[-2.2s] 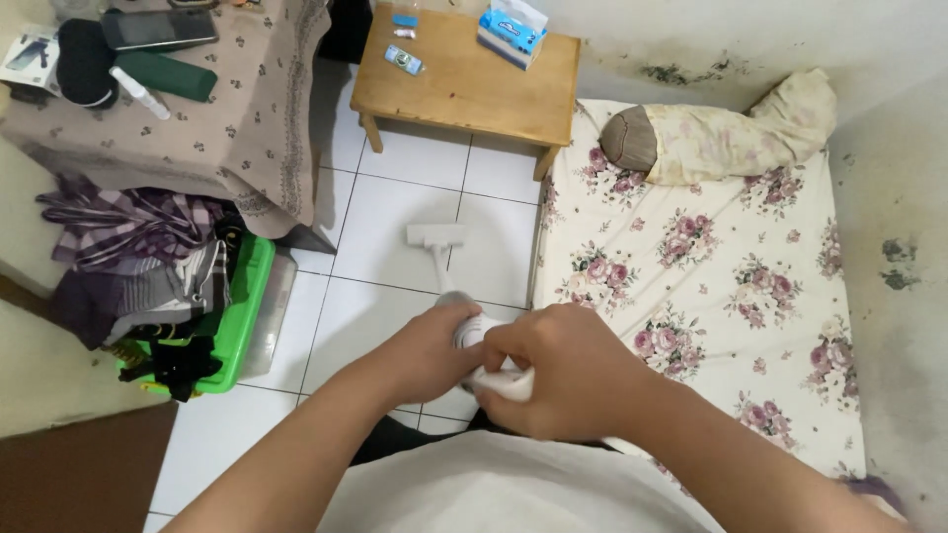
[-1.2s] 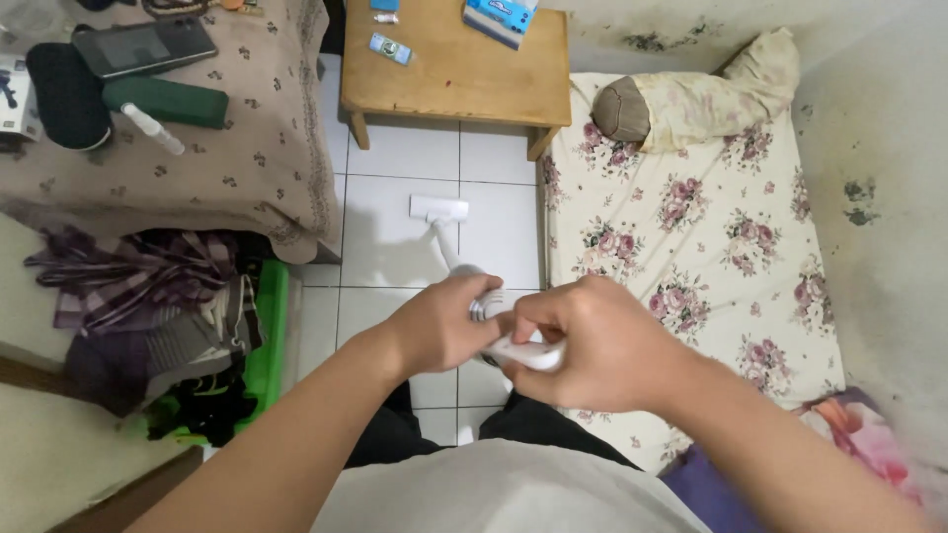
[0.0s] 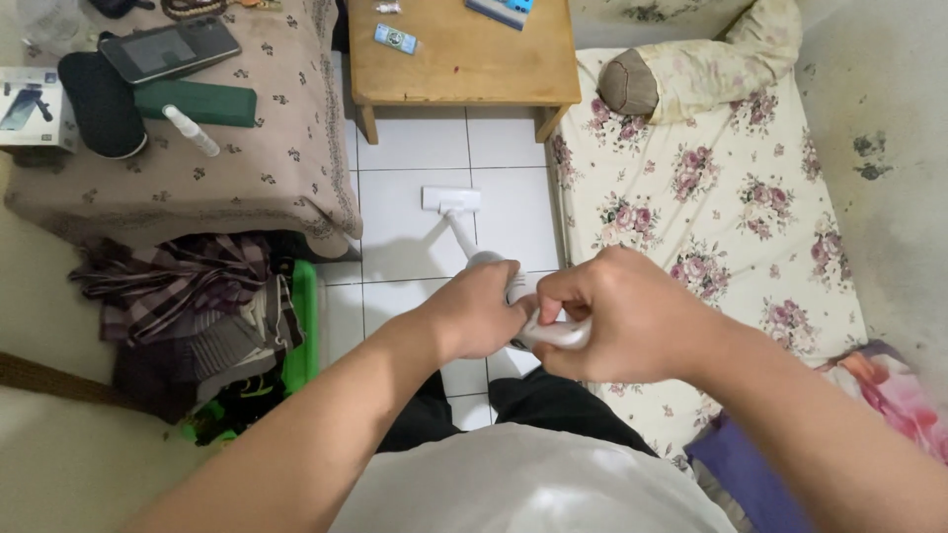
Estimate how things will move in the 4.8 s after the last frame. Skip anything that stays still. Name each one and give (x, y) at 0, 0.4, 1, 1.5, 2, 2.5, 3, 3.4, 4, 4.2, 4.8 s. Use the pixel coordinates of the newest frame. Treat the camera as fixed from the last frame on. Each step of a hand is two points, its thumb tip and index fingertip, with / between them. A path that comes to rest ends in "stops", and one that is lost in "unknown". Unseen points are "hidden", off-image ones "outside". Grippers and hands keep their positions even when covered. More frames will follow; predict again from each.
white stick vacuum cleaner: (504, 278) (504, 336) (518, 378) (529, 398) (517, 390) (507, 376) (494, 374) (469, 396) (460, 376) (454, 343) (454, 270)
left hand: (532, 301)/(511, 267) (522, 367)/(505, 324) (549, 415)/(532, 362) (558, 441)/(541, 386) (551, 420)/(532, 361) (525, 399)/(515, 347) (519, 400)/(501, 345) (503, 421)/(480, 366) (490, 405)/(468, 349) (480, 373)/(466, 320) (482, 287)/(455, 253)
right hand: (546, 357)/(560, 332) (546, 433)/(550, 401) (572, 480)/(569, 441) (569, 503)/(570, 462) (564, 490)/(569, 455) (546, 474)/(555, 440) (528, 472)/(536, 442) (506, 508)/(513, 468) (489, 493)/(502, 451) (481, 442)/(488, 408) (487, 330)/(501, 306)

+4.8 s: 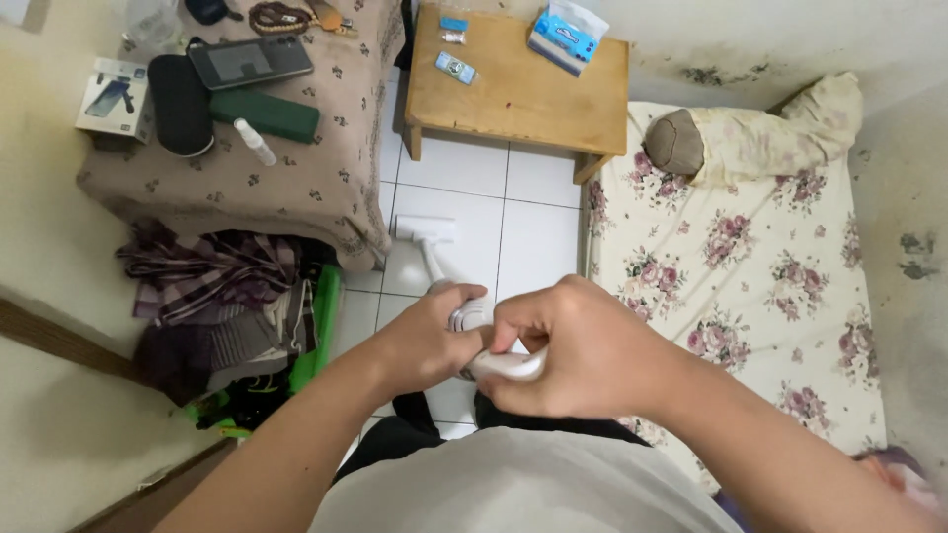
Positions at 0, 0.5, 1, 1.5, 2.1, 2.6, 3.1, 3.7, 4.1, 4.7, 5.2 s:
white stick vacuum cleaner: (470, 314) (516, 281) (534, 257) (545, 278) (567, 300) (600, 317) (612, 321) (600, 295) (613, 286) (632, 285) (661, 296)
left hand: (495, 333)/(474, 291) (532, 306)/(512, 271) (543, 281)/(534, 251) (549, 348)/(570, 268) (563, 359)/(572, 292) (588, 387)/(589, 302) (593, 388)/(595, 316) (585, 358)/(590, 276) (594, 347)/(605, 267) (615, 348)/(625, 267) (636, 366)/(640, 268)
right hand: (492, 388)/(510, 364) (539, 343)/(555, 319) (571, 328)/(584, 312) (565, 344)/(583, 317) (585, 368)/(592, 324) (634, 379)/(619, 297) (666, 381)/(639, 326) (636, 354)/(633, 289) (644, 338)/(644, 279) (672, 337)/(665, 285) (724, 346)/(696, 288)

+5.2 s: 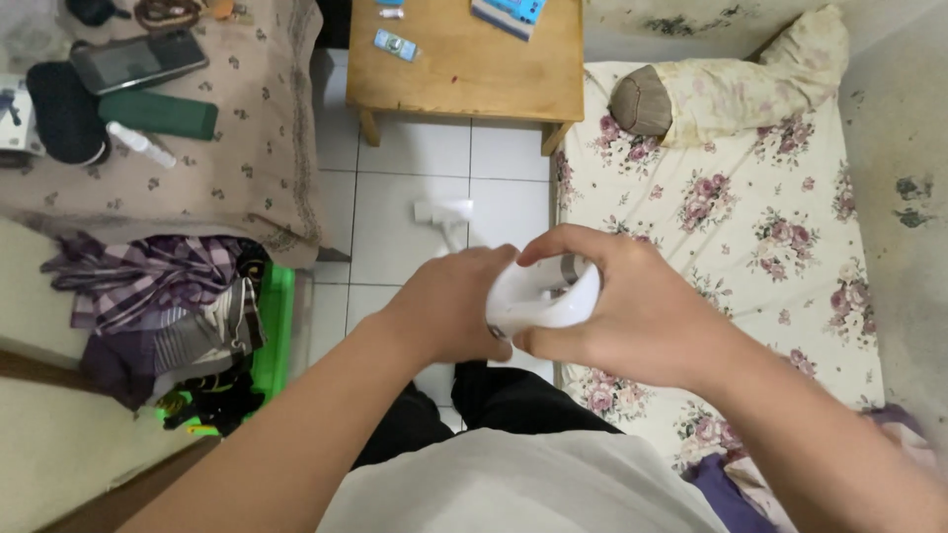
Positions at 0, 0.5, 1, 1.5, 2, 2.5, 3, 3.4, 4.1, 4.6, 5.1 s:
white stick vacuum cleaner: (508, 286) (482, 309) (431, 344) (396, 393) (413, 439) (461, 421) (514, 368) (562, 377) (589, 363) (590, 348) (598, 313)
left hand: (502, 358)/(511, 254) (481, 384)/(488, 276) (435, 406)/(448, 323) (408, 444)/(419, 360) (411, 502)/(433, 391) (467, 489)/(475, 378) (521, 425)/(520, 327) (562, 436)/(566, 340) (578, 429)/(590, 324) (565, 412)/(589, 304) (577, 369)/(588, 289)
right hand: (531, 342)/(526, 277) (496, 378)/(498, 303) (424, 417)/(444, 356) (385, 482)/(399, 410) outside/(432, 460) (462, 519)/(478, 435) (536, 455)/(528, 383) (598, 463)/(586, 388) (630, 443)/(615, 371) (614, 424)/(612, 353) (626, 381)/(625, 324)

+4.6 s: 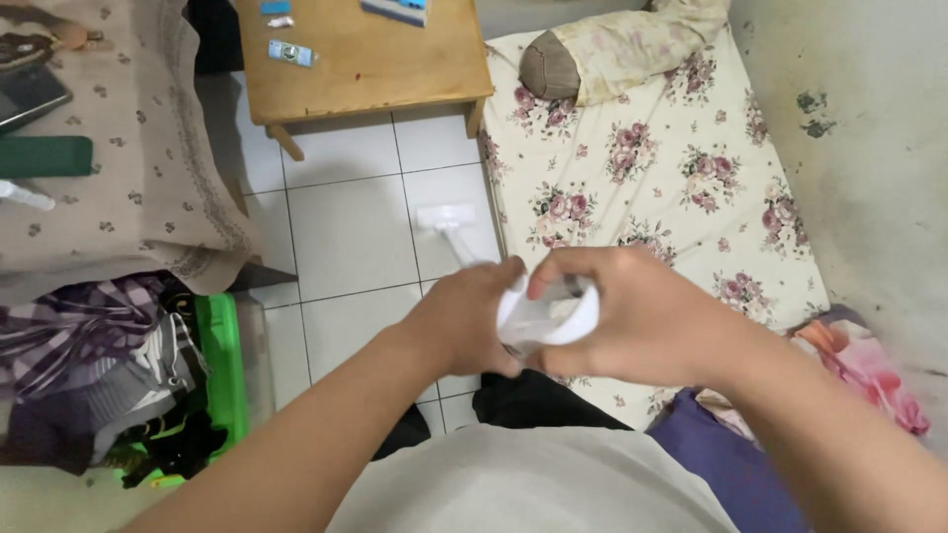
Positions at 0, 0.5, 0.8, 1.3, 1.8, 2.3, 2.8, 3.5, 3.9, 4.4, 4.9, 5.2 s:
white stick vacuum cleaner: (515, 302) (523, 268) (564, 277) (543, 258) (579, 284) (626, 307) (645, 323) (600, 316) (586, 325) (546, 301) (507, 307) (500, 315)
left hand: (511, 373)/(517, 263) (521, 330)/(518, 249) (553, 353)/(556, 265) (522, 327)/(534, 253) (559, 351)/(567, 280) (608, 382)/(610, 295) (625, 405)/(624, 312) (588, 383)/(590, 299) (571, 402)/(568, 311) (534, 369)/(537, 276) (504, 379)/(501, 289) (497, 394)/(495, 299)
right hand: (535, 365)/(529, 299) (549, 323)/(542, 270) (601, 337)/(590, 280) (568, 318)/(561, 263) (616, 354)/(595, 294) (688, 374)/(653, 309) (694, 387)/(674, 317) (651, 382)/(623, 317) (636, 398)/(608, 323) (595, 363)/(569, 304) (556, 373)/(532, 314) (543, 378)/(522, 312)

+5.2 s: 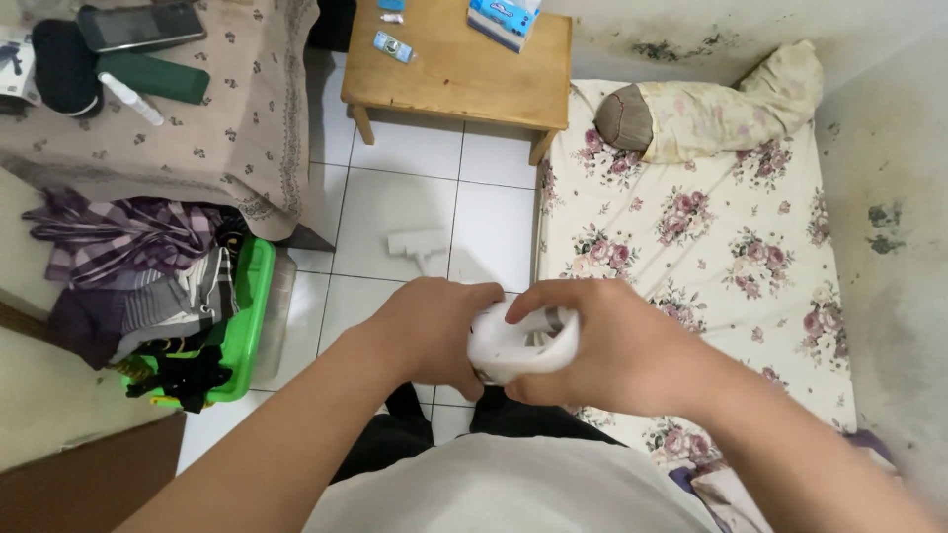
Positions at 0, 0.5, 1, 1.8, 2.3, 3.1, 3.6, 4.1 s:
white stick vacuum cleaner: (492, 324) (471, 289) (453, 303) (418, 325) (405, 343) (344, 385) (318, 450) outside
left hand: (467, 402)/(494, 311) (484, 360)/(486, 259) (461, 359)/(465, 278) (429, 388)/(442, 305) (421, 416)/(437, 319) (375, 436)/(386, 341) (347, 506)/(366, 420) outside/(359, 484)
right hand: (513, 394)/(513, 326) (486, 343)/(489, 283) (461, 363)/(474, 291) (432, 395)/(429, 346) (417, 386)/(416, 345) (330, 455)/(334, 426) outside/(309, 502) outside

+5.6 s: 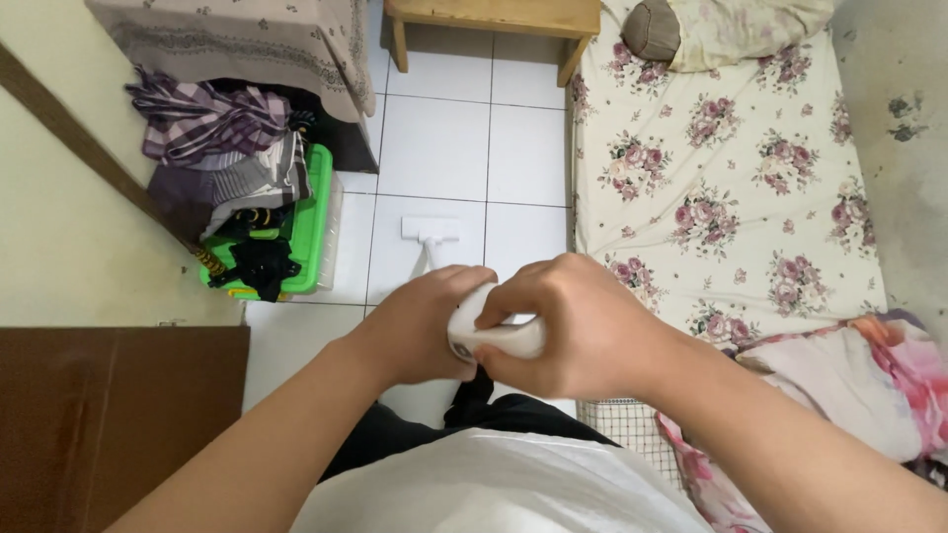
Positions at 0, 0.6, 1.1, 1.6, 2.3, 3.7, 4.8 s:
white stick vacuum cleaner: (470, 308) (443, 304) (425, 292) (406, 263) (408, 274) (366, 372) (386, 407)
left hand: (472, 373)/(496, 290) (450, 375)/(471, 284) (425, 365)/(445, 281) (411, 323)/(431, 247) (411, 330)/(431, 255) (376, 425)/(396, 343) (392, 477)/(411, 382)
right hand: (498, 357)/(494, 331) (463, 353)/(459, 328) (442, 338)/(446, 314) (421, 306)/(420, 285) (422, 314)/(423, 295) (367, 433)/(371, 405) (395, 484)/(400, 447)

